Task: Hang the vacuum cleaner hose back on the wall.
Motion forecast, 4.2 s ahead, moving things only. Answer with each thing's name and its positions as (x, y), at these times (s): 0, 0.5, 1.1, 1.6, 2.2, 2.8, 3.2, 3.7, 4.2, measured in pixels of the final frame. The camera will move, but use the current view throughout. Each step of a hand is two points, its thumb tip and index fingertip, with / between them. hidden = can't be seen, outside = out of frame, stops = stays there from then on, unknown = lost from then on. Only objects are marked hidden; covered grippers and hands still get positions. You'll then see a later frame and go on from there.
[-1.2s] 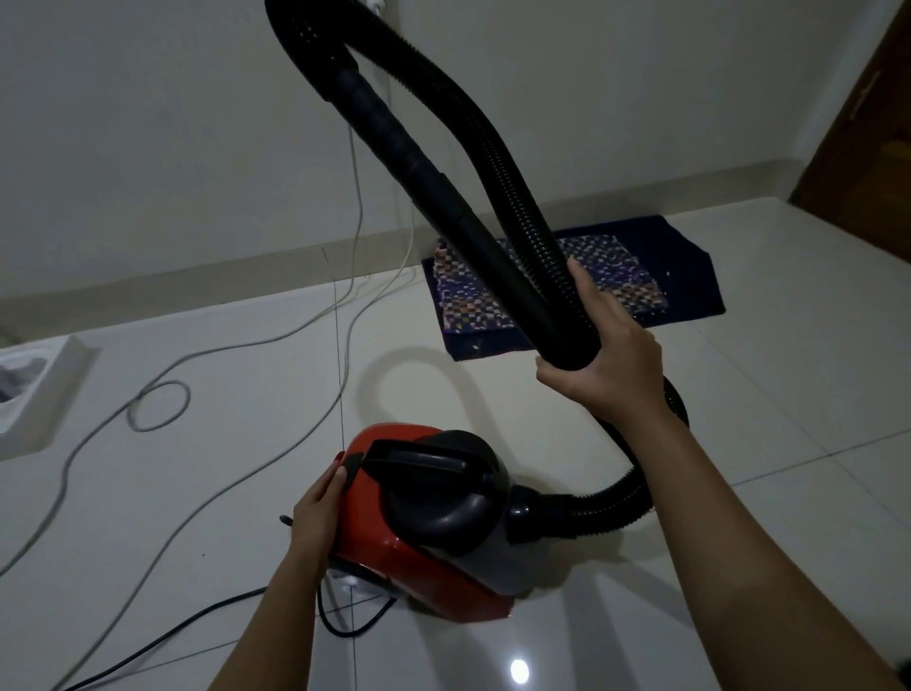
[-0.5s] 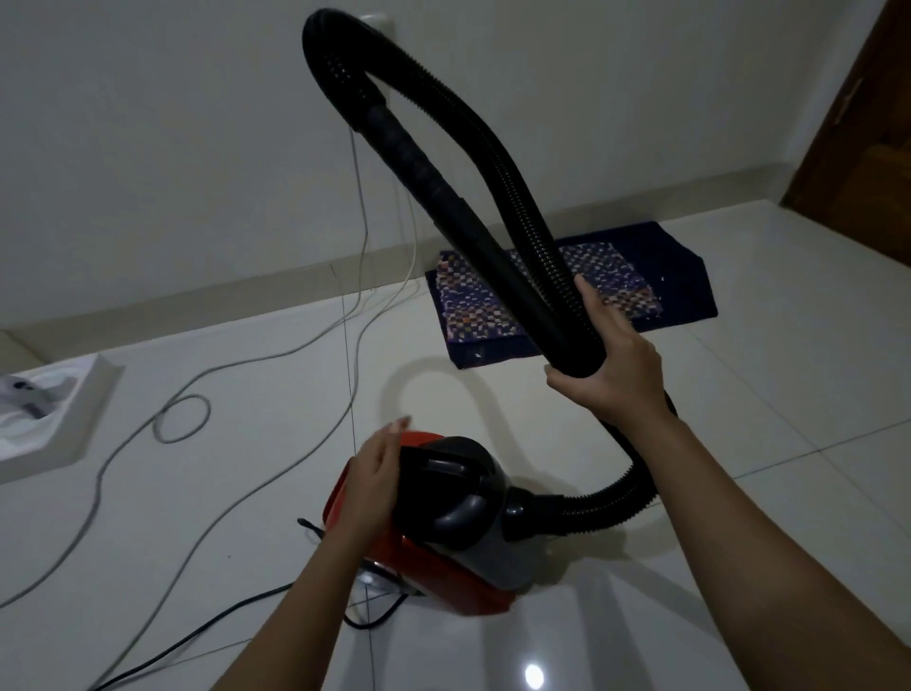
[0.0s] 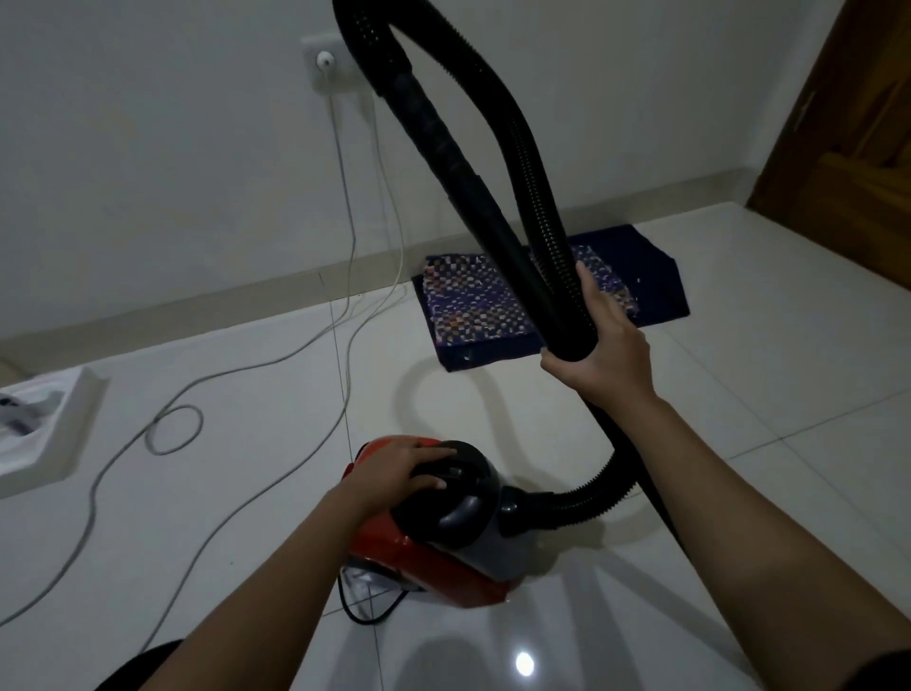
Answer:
red and black vacuum cleaner body: (434, 516) (404, 466) (340, 7) (459, 32) (485, 170) (496, 233) (497, 251) stops
black vacuum hose and wand: (558, 302) (549, 88) outside outside outside (567, 33) (569, 70) (568, 72) (581, 74)
left hand: (443, 481)/(453, 446) (413, 407)/(428, 376) outside outside (499, 123)/(493, 123) (495, 196)/(491, 188) (504, 213)/(502, 203) stops
right hand: (543, 350)/(579, 259) (513, 155)/(585, 15) outside outside outside (551, 42)/(586, 0) (552, 83)/(586, 48) (554, 87)/(587, 48) (568, 86)/(585, 66)

